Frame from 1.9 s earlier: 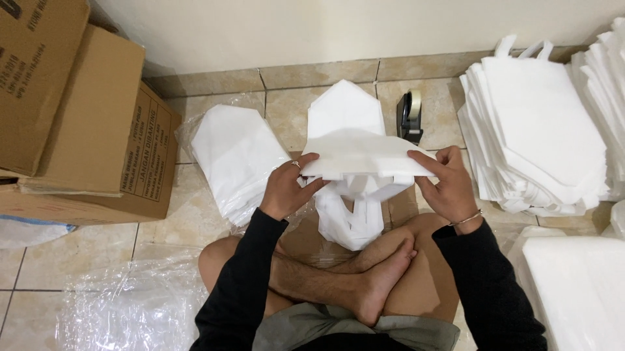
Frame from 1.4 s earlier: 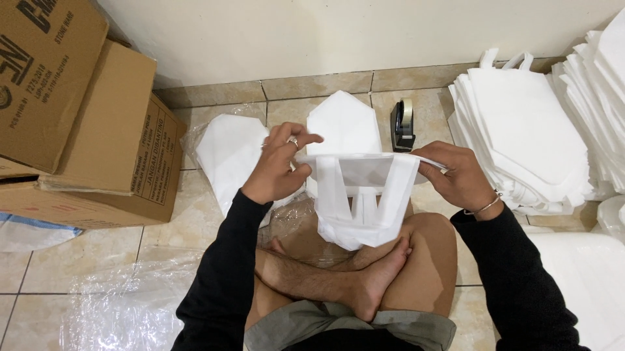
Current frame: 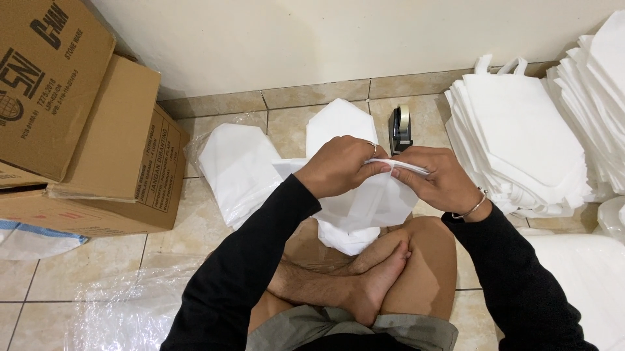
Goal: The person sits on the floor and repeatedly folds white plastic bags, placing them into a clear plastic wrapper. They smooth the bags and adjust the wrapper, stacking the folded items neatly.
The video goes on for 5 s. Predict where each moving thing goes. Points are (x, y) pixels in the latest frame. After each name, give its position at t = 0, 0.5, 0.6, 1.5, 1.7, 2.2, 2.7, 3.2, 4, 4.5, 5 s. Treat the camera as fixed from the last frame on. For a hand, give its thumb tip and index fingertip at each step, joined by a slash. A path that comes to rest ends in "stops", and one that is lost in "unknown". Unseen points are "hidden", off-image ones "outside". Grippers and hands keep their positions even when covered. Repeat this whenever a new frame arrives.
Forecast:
white tote bag: (361, 195) (361, 195) (360, 196) (360, 189) (362, 182) (364, 179) (358, 186) (361, 186) (366, 191) stops
left hand: (388, 164)/(382, 164) (388, 167)/(383, 161) (388, 163)/(383, 164) (372, 167)/(363, 163) (346, 161)/(341, 164) (339, 168)/(337, 163) (340, 163)/(334, 158) (344, 164)/(335, 167) (350, 165)/(353, 156) (348, 166)/(350, 164) (349, 172)/(349, 163)
right hand: (393, 170)/(381, 166) (393, 160)/(388, 161) (392, 160)/(387, 161) (393, 160)/(388, 158) (409, 153)/(404, 153) (408, 152)/(405, 153) (398, 156)/(396, 154) (380, 161)/(377, 156) (363, 162)/(360, 161) (361, 167)/(359, 164) (364, 168)/(362, 169)

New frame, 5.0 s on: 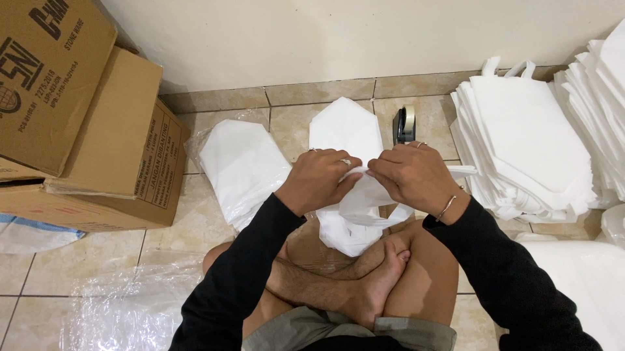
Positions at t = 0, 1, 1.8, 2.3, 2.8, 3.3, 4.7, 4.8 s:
white tote bag: (371, 193) (373, 190) (375, 184) (378, 177) (374, 177) (382, 165) (362, 284) (347, 288)
left hand: (359, 173)/(359, 164) (345, 169)/(346, 164) (342, 166)/(339, 166) (343, 170)/(341, 173) (342, 172)/(343, 167) (358, 182)/(361, 176) (254, 216)/(259, 203) (255, 216)/(264, 197)
right hand: (374, 170)/(372, 171) (406, 176)/(402, 173) (412, 171)/(405, 166) (420, 174)/(412, 169) (406, 183)/(403, 177) (432, 164)/(418, 166) (419, 323)/(431, 310) (405, 326)/(406, 310)

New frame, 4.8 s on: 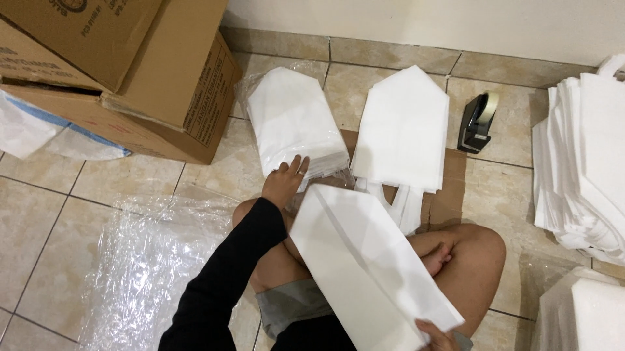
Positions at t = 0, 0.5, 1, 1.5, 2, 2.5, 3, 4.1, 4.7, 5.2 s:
white tote bag: (367, 268) (336, 236) (329, 227) (321, 211) (319, 193) (322, 197) (304, 167) (290, 137) (288, 135) (286, 120)
clear plastic wrapper: (297, 129) (293, 122) (291, 122) (291, 122) (294, 123) (293, 129) (289, 130) (280, 111) stops
left hand: (292, 176)/(306, 159) (293, 177)/(317, 165) (276, 184)/(293, 168) (294, 175)/(313, 164) (311, 170)/(341, 165) (263, 191)/(266, 184) (270, 193)/(268, 196) (289, 173)/(302, 174) (277, 168)/(292, 162) (273, 168)/(285, 157)
right hand: (418, 322)/(422, 306) (372, 276)/(382, 261) (369, 270)/(380, 254) (355, 258)/(360, 245) (349, 238)/(355, 224) (361, 244)/(360, 236) (336, 208)/(339, 198) (328, 183)/(328, 173) (327, 176)/(330, 165) (316, 160)/(323, 147)

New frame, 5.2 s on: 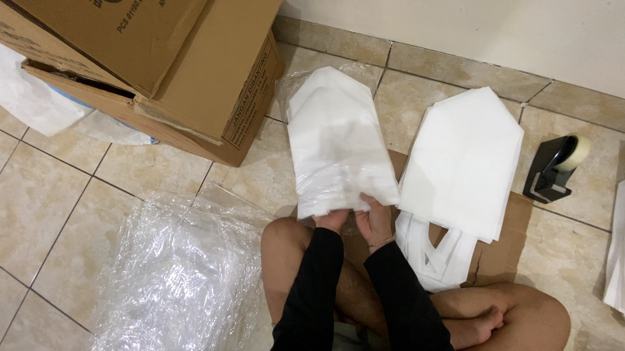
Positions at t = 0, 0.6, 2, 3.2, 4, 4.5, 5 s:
white tote bag: (341, 154) (341, 142) (338, 134) (363, 154) stops
clear plastic wrapper: (338, 142) (340, 144) (338, 142) (357, 158) stops
left hand: (312, 195)/(328, 184) (311, 207)/(319, 204) (332, 202)/(319, 189) (445, 233)/(443, 211) (417, 210)/(406, 196) (416, 209)/(409, 199) (420, 214)/(413, 202)
right hand: (362, 191)/(371, 177) (371, 181)/(378, 179) (371, 190)/(379, 192) (492, 239)/(498, 234) (486, 231)/(493, 231) (500, 233)/(505, 226) (481, 233)/(496, 228)

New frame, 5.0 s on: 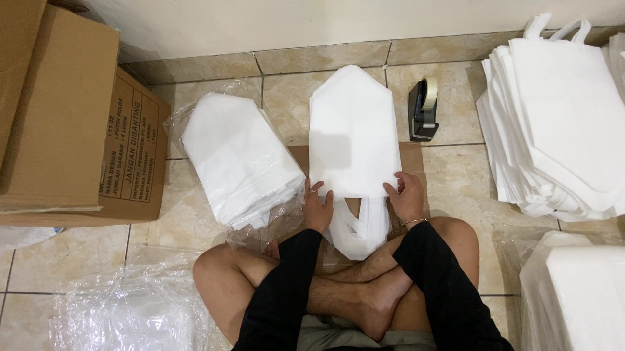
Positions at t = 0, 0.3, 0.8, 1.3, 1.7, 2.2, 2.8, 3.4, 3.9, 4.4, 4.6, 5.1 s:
white tote bag: (353, 137) (352, 136) (364, 146) (389, 203) (386, 219) (393, 232) (379, 222) (379, 224) (381, 232) (373, 230) (371, 230) (379, 222)
left hand: (329, 190)/(322, 182) (325, 187)/(319, 181) (315, 195)/(315, 175) (321, 193)/(321, 191) (333, 222)/(379, 196) (451, 260)/(454, 195) (444, 213)/(438, 186) (430, 211)/(414, 196) (434, 211)/(416, 209) (412, 213)/(398, 219) (406, 217)/(398, 220) (351, 213)/(319, 225)
right hand: (386, 185)/(396, 176) (392, 180)/(394, 172) (423, 165)/(414, 148) (461, 182)/(459, 169) (488, 192)/(494, 176) (484, 209)/(492, 198) (452, 199)/(472, 181) (445, 202)/(441, 203) (449, 205)/(438, 206) (442, 220)/(432, 213) (434, 220)/(422, 216) (463, 209)/(448, 206)

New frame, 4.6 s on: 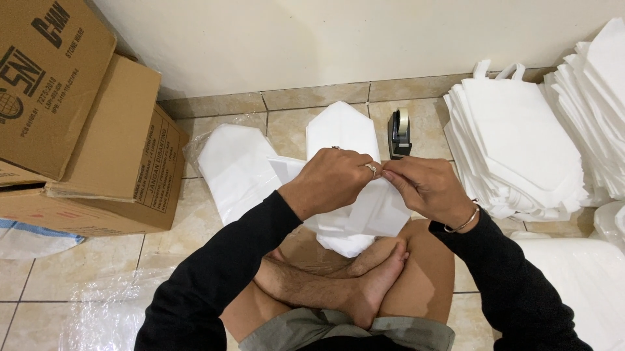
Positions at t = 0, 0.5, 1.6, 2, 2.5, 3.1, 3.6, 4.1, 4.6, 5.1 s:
white tote bag: (352, 203) (356, 195) (361, 204) (358, 209) (362, 212) (365, 189) (367, 180) (368, 174) (366, 158) (377, 189)
left hand: (369, 173)/(364, 177) (328, 159)/(309, 178) (351, 185)/(334, 183) (346, 178)/(351, 176) (342, 184)/(350, 183) (330, 171)/(331, 165) (334, 176)/(330, 154) (334, 168)/(326, 173) (317, 165)/(331, 155) (367, 205)/(368, 206)
right hand: (386, 171)/(379, 169) (406, 166)/(397, 164) (358, 176)/(359, 176) (361, 177)/(356, 174) (361, 183)/(356, 184) (406, 183)/(401, 178) (406, 174)/(401, 165) (408, 165)/(413, 154) (442, 143)/(430, 143) (412, 173)/(415, 159)

